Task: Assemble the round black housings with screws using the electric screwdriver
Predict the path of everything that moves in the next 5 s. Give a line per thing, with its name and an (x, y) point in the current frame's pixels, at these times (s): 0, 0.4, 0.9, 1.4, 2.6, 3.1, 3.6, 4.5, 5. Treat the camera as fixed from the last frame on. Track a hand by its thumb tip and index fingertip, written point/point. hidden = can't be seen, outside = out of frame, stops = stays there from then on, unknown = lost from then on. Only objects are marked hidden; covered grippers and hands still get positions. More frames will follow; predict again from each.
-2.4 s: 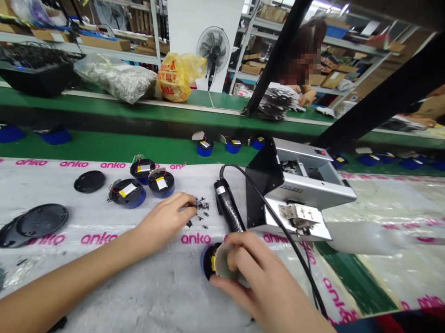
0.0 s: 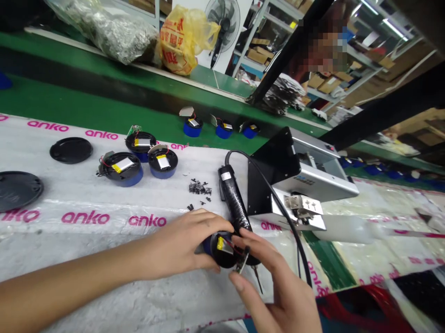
round black and blue housing: (221, 248) (225, 247) (219, 240) (215, 238) (224, 242) (217, 242) (209, 242) (218, 248) (213, 245)
round black lid: (17, 190) (17, 190) (17, 190) (17, 190) (17, 190) outside (227, 272) (252, 265) (229, 257)
round gray circuit board: (243, 260) (242, 270) (233, 251) (221, 239) (230, 243) hidden hidden (221, 248) (216, 243)
left hand: (223, 267)/(237, 236) (232, 240)/(233, 225) (233, 240)/(232, 234) (225, 235)/(232, 226) (232, 239)/(231, 231) unknown
right hand: (236, 269)/(240, 241) (239, 276)/(247, 253) (231, 262)/(234, 249) (226, 255)/(222, 239) (233, 251)/(229, 238) outside (231, 291)/(214, 257) (249, 286)/(256, 239) (230, 274)/(235, 231)

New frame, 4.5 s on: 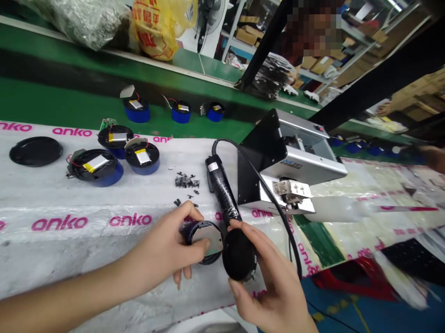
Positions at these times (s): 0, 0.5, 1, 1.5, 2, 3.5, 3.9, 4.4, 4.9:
round black and blue housing: (205, 241) (199, 239) (196, 240) (196, 239) (204, 239) (209, 237) stops
round black lid: (239, 254) (215, 250) (209, 243) (206, 243) (206, 242) (213, 240) (214, 240) (213, 241) (209, 241)
black electric screwdriver: (223, 191) (223, 191) (223, 191) (223, 191) (227, 195) hidden hidden (356, 174) (388, 154)
left hand: (212, 240)/(200, 226) (211, 237)/(201, 226) (192, 241)/(204, 222) (192, 252)/(206, 226) (221, 238)/(210, 227) (224, 237)/(225, 224) (223, 237)/(224, 229) (220, 239)/(219, 231) (230, 241)/(220, 226)
right hand: (237, 275)/(242, 230) (218, 266)/(218, 223) (211, 259)/(206, 223) (209, 260)/(202, 221) (231, 213)/(237, 197) unknown

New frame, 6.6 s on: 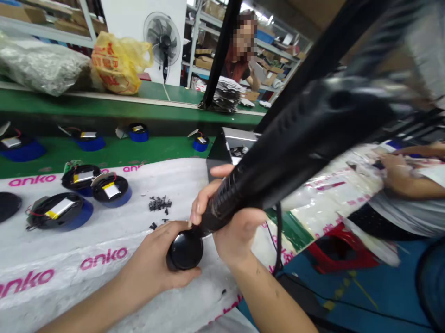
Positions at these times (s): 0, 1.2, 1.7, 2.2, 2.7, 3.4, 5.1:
round black and blue housing: (184, 252) (181, 252) (182, 256) (159, 287) (25, 154) hidden outside
round black and blue housing: hidden hidden hidden hidden outside (44, 131) (35, 191)
round black lid: (186, 251) (182, 250) (184, 254) (160, 285) (27, 146) hidden outside
black electric screwdriver: (289, 157) (295, 209) (271, 211) (221, 178) (187, 190) (184, 192) (186, 195)
left hand: (193, 265)/(194, 233) (193, 264)/(201, 235) (188, 258)/(202, 232) (162, 291)/(181, 260) (38, 143)/(32, 137) (59, 136)/(51, 118) (144, 199)/(153, 167)

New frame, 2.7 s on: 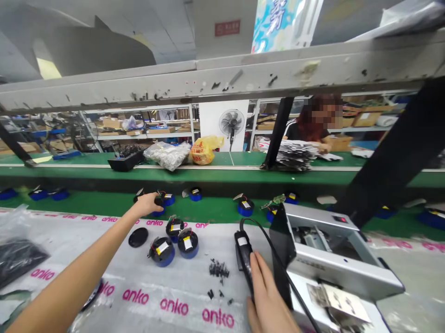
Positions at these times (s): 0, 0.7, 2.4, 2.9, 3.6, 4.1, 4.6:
round black and blue housing: (157, 205) hidden (124, 211) stops
round black and blue housing: hidden hidden (202, 240) outside stops
round black and blue housing: (151, 201) (169, 196) (157, 230) stops
round black lid: (159, 201) hidden (123, 208) stops
black electric screwdriver: (246, 261) (243, 262) (246, 268) (248, 290) stops
translucent white squeeze bottle: hidden hidden outside outside outside (352, 327) (352, 327)
left hand: (163, 200)/(162, 197) (173, 199)/(172, 189) (209, 260)/(218, 231) outside/(243, 311) outside/(250, 330) stops
right hand: (259, 296)/(250, 254) (250, 300)/(243, 257) (249, 300)/(240, 260) outside outside/(343, 278) (299, 300)/(304, 276) (296, 299)/(294, 284)

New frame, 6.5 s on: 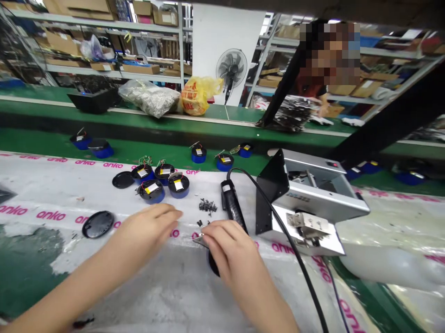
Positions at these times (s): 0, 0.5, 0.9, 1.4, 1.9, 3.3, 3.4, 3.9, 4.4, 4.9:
round gray circuit board: (202, 240) (204, 238) (214, 252) (211, 242) (211, 236) (213, 235) (213, 236) (225, 248) (231, 258) (230, 264)
right hand: (209, 238)/(200, 239) (219, 234)/(199, 230) (217, 243)/(206, 237) (217, 243)/(209, 229) (221, 239)/(215, 231) (218, 245)/(220, 229) (217, 247)/(218, 230) (226, 254)/(224, 233) (236, 267)/(229, 241) (230, 278)/(231, 250)

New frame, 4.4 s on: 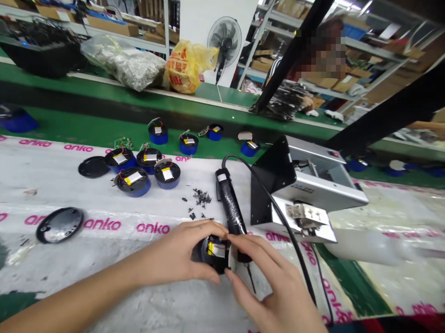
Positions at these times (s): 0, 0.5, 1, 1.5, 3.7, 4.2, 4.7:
round black lid: (60, 225) (60, 225) (60, 225) (60, 225) (60, 225) (47, 226) (142, 245)
round gray circuit board: (232, 258) (229, 264) (228, 261) (217, 253) hidden hidden (223, 251)
left hand: (225, 289)/(232, 241) (216, 256)/(220, 260) (219, 248)/(216, 262) (218, 252)/(220, 234) (231, 261)/(232, 241) unknown
right hand: (235, 265)/(229, 239) (229, 277)/(231, 248) (227, 271)/(229, 240) (224, 265)/(211, 245) (205, 268)/(207, 262) (23, 257)/(18, 248) unknown

